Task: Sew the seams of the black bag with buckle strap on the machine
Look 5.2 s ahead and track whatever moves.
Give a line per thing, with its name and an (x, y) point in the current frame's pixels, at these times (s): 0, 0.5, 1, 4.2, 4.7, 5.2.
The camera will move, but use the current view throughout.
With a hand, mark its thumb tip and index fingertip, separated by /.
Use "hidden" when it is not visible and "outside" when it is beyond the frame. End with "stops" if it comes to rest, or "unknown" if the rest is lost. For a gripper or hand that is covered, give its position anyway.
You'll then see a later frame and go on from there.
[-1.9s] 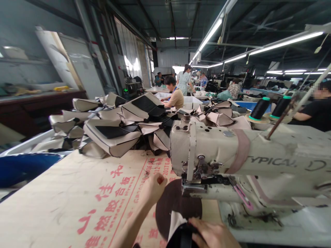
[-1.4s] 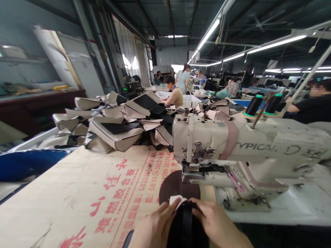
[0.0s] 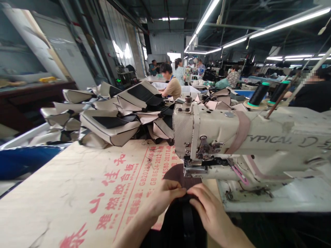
black and beige bag with buckle strap: (182, 222) (182, 230) (181, 228) (139, 171) (136, 173) (138, 167)
left hand: (187, 189)/(180, 198) (172, 209)/(185, 194) (176, 197)/(183, 196) (183, 180)/(176, 176) (180, 171)/(178, 166) (178, 168)/(178, 167)
right hand: (193, 201)/(189, 194) (192, 199)/(187, 201) (189, 198)/(183, 200) unknown

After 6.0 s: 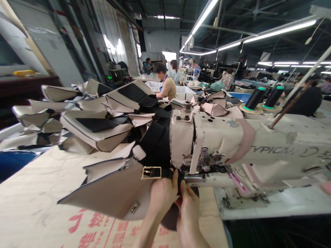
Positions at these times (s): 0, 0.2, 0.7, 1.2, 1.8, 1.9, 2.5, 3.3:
black and beige bag with buckle strap: (132, 176) (132, 175) (133, 173) (135, 171) (133, 175) (133, 174) (135, 171) (137, 160)
left hand: (175, 173)/(174, 176) (175, 173)/(174, 177) (174, 170)/(173, 176) (174, 169)/(172, 177) (175, 172)/(172, 178) (175, 172)/(172, 177) (175, 169)/(172, 177) (172, 165)/(172, 170)
right hand: (182, 181)/(177, 185) (182, 179)/(178, 183) (182, 178)/(178, 181) (286, 191)/(289, 179) (291, 202)/(293, 187) (297, 199)/(295, 185) (184, 180)/(185, 196) (291, 195)/(291, 185)

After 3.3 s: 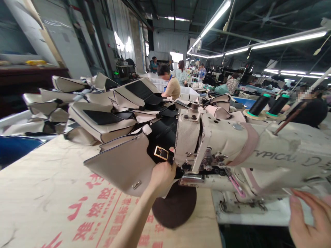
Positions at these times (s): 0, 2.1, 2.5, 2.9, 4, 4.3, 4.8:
black and beige bag with buckle strap: (140, 155) (80, 213) (61, 239) (49, 211) outside outside outside
left hand: (173, 163)/(172, 168) (121, 215)/(133, 196) (128, 209)/(137, 193) (86, 213)/(104, 194) unknown
right hand: (290, 203)/(291, 194) (245, 210)/(237, 208) (176, 188)/(176, 181) (151, 222)/(145, 199) (108, 232)/(103, 228) outside/(148, 220) outside/(181, 239)

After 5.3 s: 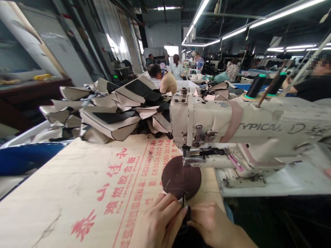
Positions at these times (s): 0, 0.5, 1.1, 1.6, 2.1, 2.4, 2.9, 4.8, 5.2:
black and beige bag with buckle strap: (182, 229) (179, 238) (175, 226) (175, 224) (171, 230) (174, 232) (179, 217) (149, 186) (149, 186)
left hand: (183, 212)/(180, 222) (173, 226)/(178, 210) (164, 215)/(184, 218) (183, 227)/(183, 228) (179, 202)/(171, 213) (175, 195)/(175, 197) (169, 198)/(182, 192) (181, 167)/(176, 169) (182, 156)/(176, 157)
right hand: (189, 221)/(190, 226) (192, 223)/(182, 217) (189, 222)/(182, 216) (192, 222)/(184, 215) (190, 213)/(184, 212) (189, 203)/(181, 203) (187, 191)/(178, 190) unknown

